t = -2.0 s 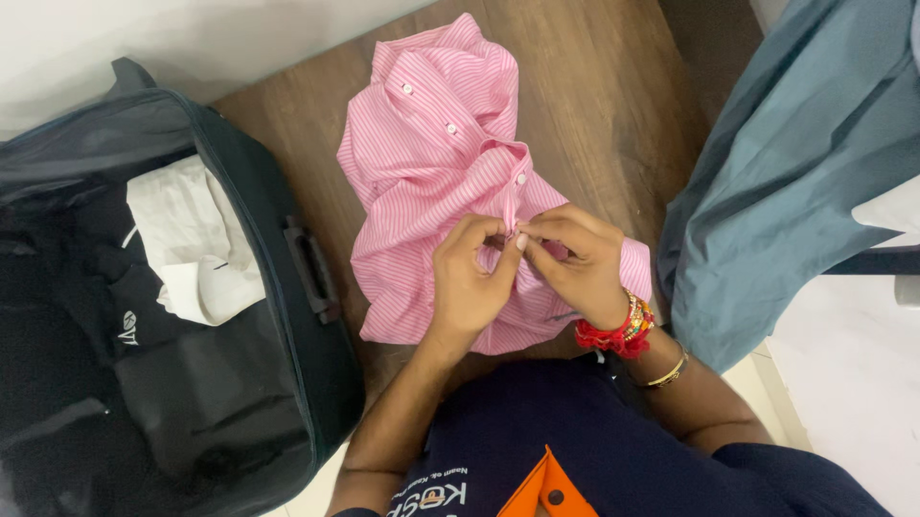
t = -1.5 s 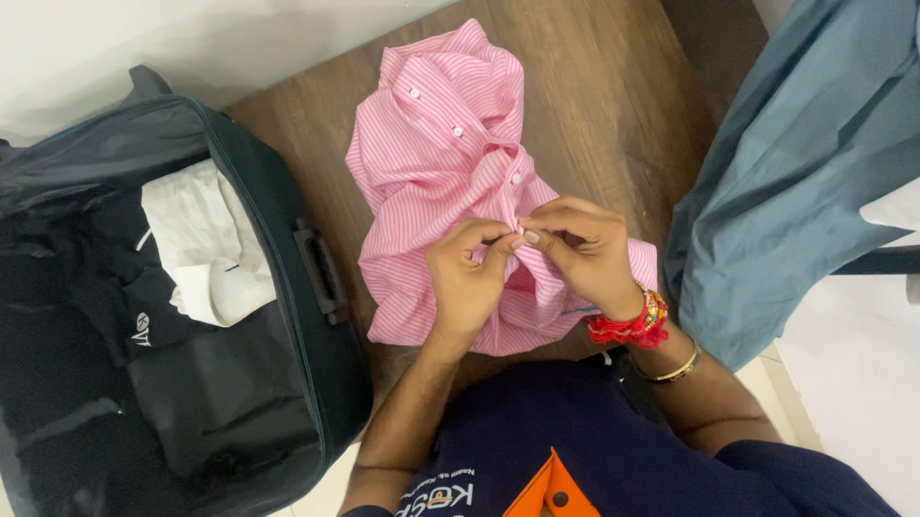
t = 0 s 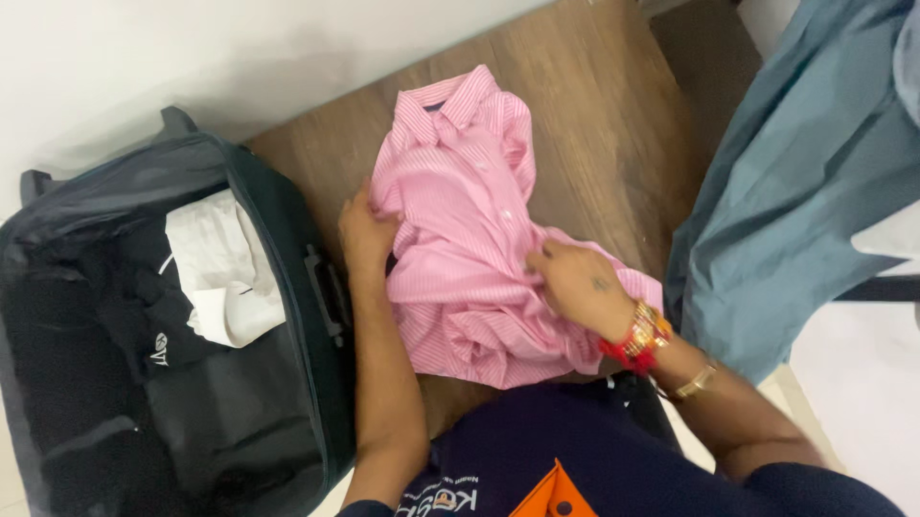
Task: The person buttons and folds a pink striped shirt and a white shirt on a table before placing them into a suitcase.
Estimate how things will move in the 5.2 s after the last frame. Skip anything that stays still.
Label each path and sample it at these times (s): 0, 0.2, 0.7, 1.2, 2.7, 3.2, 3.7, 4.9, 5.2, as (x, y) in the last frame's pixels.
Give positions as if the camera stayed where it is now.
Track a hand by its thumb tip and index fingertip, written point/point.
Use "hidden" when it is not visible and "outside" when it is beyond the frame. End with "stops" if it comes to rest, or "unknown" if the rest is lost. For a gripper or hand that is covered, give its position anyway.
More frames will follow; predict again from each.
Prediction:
pink striped shirt: (467, 244) (483, 260) (486, 258) (493, 167) outside (524, 106) (590, 102) (508, 155) (498, 139)
left hand: (398, 213)/(360, 176) (391, 238)/(376, 208) (412, 178)/(408, 149) (388, 65)/(395, 31) unknown
right hand: (545, 288)/(537, 270) (578, 362)/(558, 333) (520, 148)/(534, 107) (597, 47)/(575, 7) outside unknown

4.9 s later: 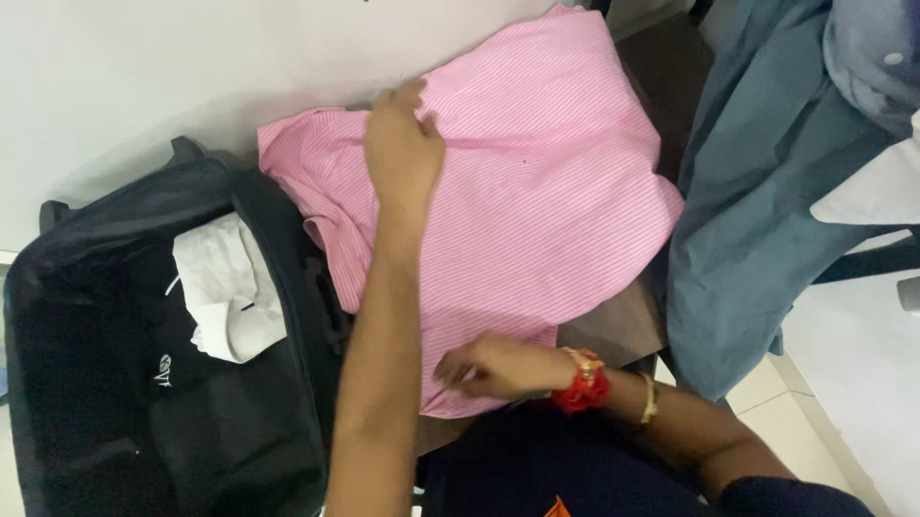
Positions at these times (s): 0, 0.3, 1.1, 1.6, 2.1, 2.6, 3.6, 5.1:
pink striped shirt: (496, 201) (488, 185) (508, 180) (518, 178) (514, 179) (500, 192) (508, 201) (502, 189)
left hand: (423, 122)/(421, 89) (463, 229)/(463, 210) (460, 276)/(437, 246) (462, 278)/(440, 248) (456, 310)/(439, 286) (452, 405)/(453, 390) (418, 292)/(402, 257) (441, 321)/(431, 291)
right hand: (470, 391)/(451, 378) (624, 243)/(658, 211) (663, 221)/(681, 203) (732, 160)/(744, 146) (717, 218)/(724, 184) (712, 211)/(703, 200) (739, 225)/(732, 217) (748, 211)/(733, 206)

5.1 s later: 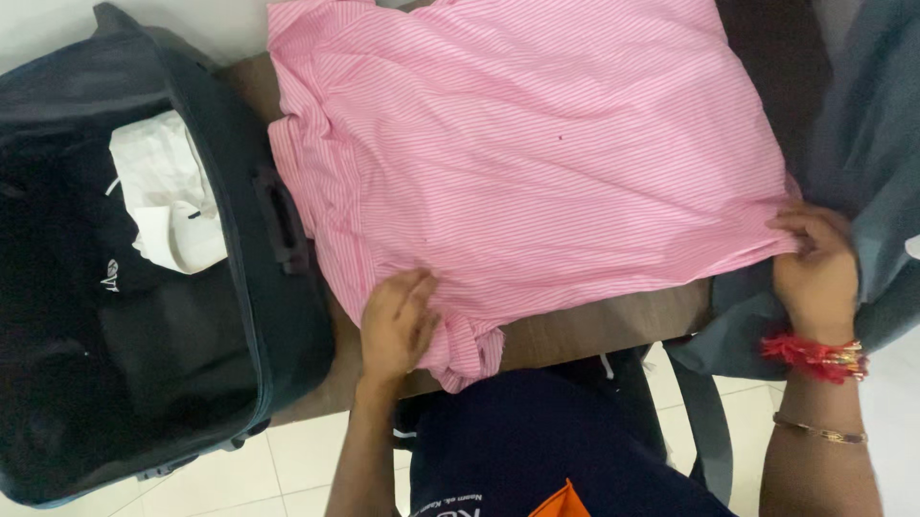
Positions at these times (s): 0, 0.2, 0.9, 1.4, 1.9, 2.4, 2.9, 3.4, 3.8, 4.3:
pink striped shirt: (525, 165) (533, 167) (540, 177) (536, 197) (525, 205) (538, 181) (536, 153) (564, 159) (558, 130) (555, 143)
left hand: (428, 308)/(422, 275) (437, 377)/(441, 346) (374, 399)/(388, 374) (400, 392)/(376, 391) (380, 418)/(392, 387) (322, 371)/(332, 339) (413, 253)/(379, 215) (484, 251)/(467, 202) (424, 207)/(413, 165) (396, 173)/(394, 131)
right hand: (794, 244)/(780, 235) (810, 239)/(799, 234) (820, 241)/(815, 229) (826, 244)/(815, 229) (815, 230)/(808, 219) (852, 176)/(847, 167) (757, 184)/(831, 147) (525, 257)/(534, 199) (673, 125)/(713, 81) (705, 117)/(722, 82)

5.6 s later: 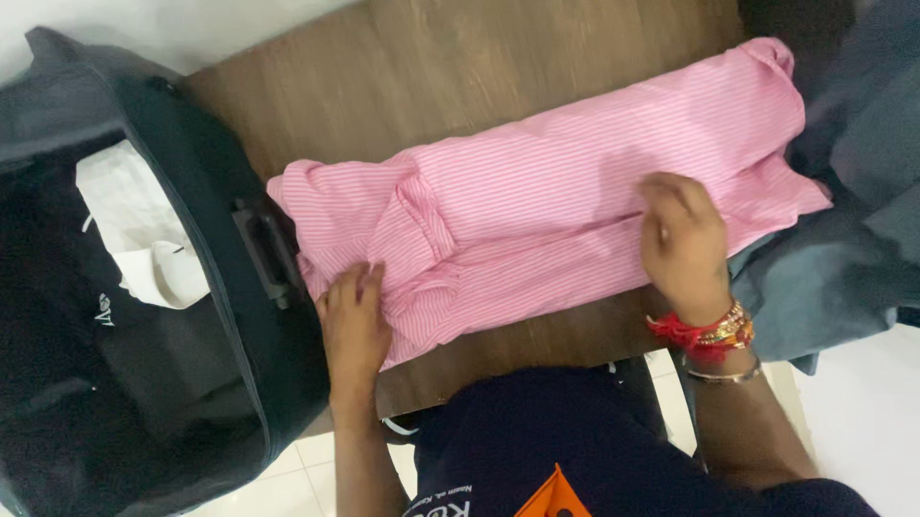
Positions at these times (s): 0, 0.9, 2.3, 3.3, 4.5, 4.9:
pink striped shirt: (539, 215) (546, 206) (524, 213) (436, 211) (496, 225) (472, 225)
left hand: (371, 305)/(377, 265) (445, 292)/(429, 251) (478, 245)/(451, 196) (502, 176)/(469, 151) (466, 177)/(528, 165) (420, 247)/(388, 219)
right hand: (669, 214)/(657, 187) (827, 195)/(833, 188) (695, 126)/(752, 131) (577, 230)/(605, 187) (601, 183)/(623, 153) (407, 451)/(386, 394)

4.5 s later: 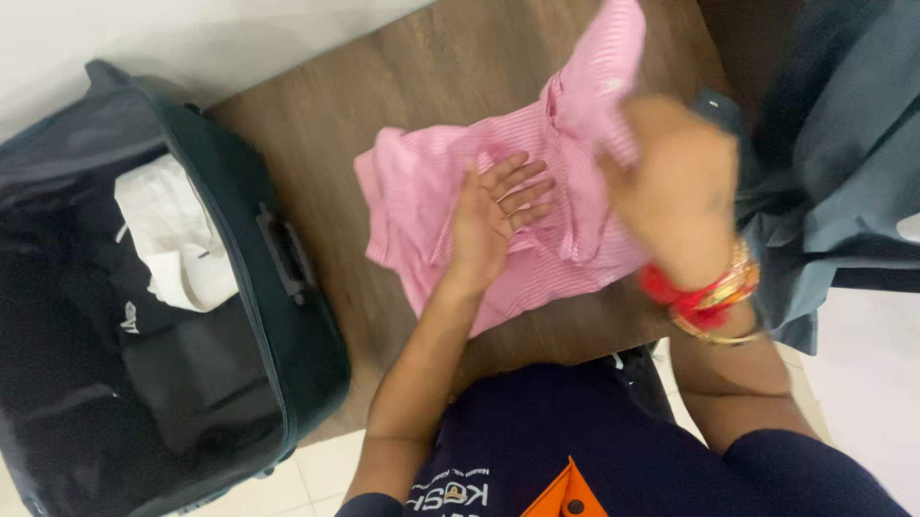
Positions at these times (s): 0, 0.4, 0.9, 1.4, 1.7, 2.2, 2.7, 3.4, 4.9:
pink striped shirt: (496, 208) (466, 215) (449, 222) (459, 214) (471, 217) (468, 217) (459, 206) (459, 179) (437, 235)
left hand: (468, 163)/(525, 155) (423, 234)/(392, 208) (500, 288)/(476, 237) (493, 356)/(480, 290) (456, 331)/(460, 278) (426, 286)/(441, 248) (366, 210)/(366, 195) (420, 222)/(403, 225) (416, 251)/(331, 234)
right hand: (593, 166)/(613, 137) (412, 414)/(392, 362) (474, 196)/(442, 156) (531, 183)/(544, 152) (565, 238)/(578, 185) (572, 236)/(535, 217) (508, 103)/(513, 67) (565, 160)/(576, 145) (490, 211)/(505, 192)

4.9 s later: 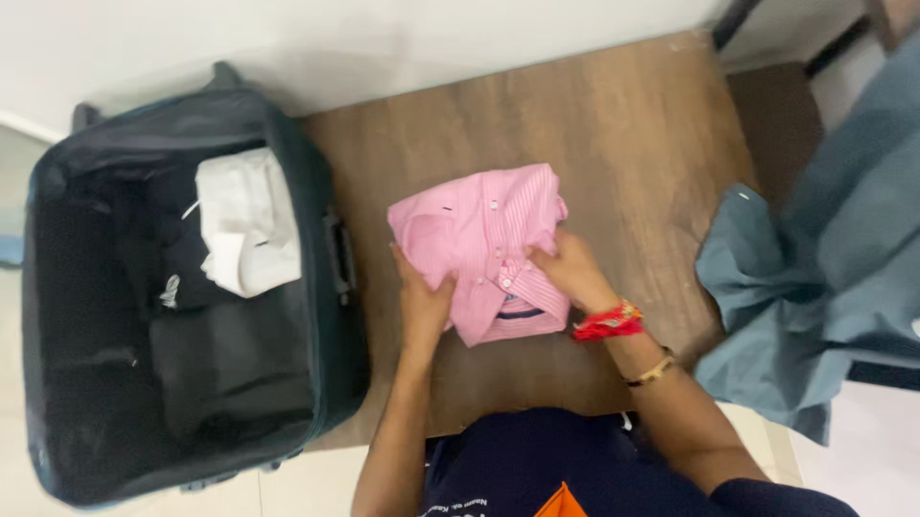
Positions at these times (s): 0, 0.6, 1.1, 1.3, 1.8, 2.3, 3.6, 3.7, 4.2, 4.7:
pink striped shirt: (484, 251) (57, 422) (148, 402) (151, 395) (580, 303) stops
white long-sleeved shirt: hidden hidden hidden hidden hidden outside (598, 318) (585, 307) (566, 306) (520, 295)
left hand: (454, 272)/(383, 243) (273, 403)/(218, 348) (310, 416)/(253, 400) (337, 402)/(300, 396) (540, 325)/(532, 290) outside (524, 207)/(517, 180) (466, 211)/(455, 179) (588, 262)/(594, 234) (612, 291)/(656, 268)
right hand: (525, 250)/(540, 237) (359, 239)/(338, 201) (279, 300)/(240, 255) (260, 320)/(221, 281) (537, 286)/(549, 239) outside (706, 308)/(722, 273) (670, 300)/(692, 263) (517, 341)/(514, 334) (494, 388)/(490, 379)

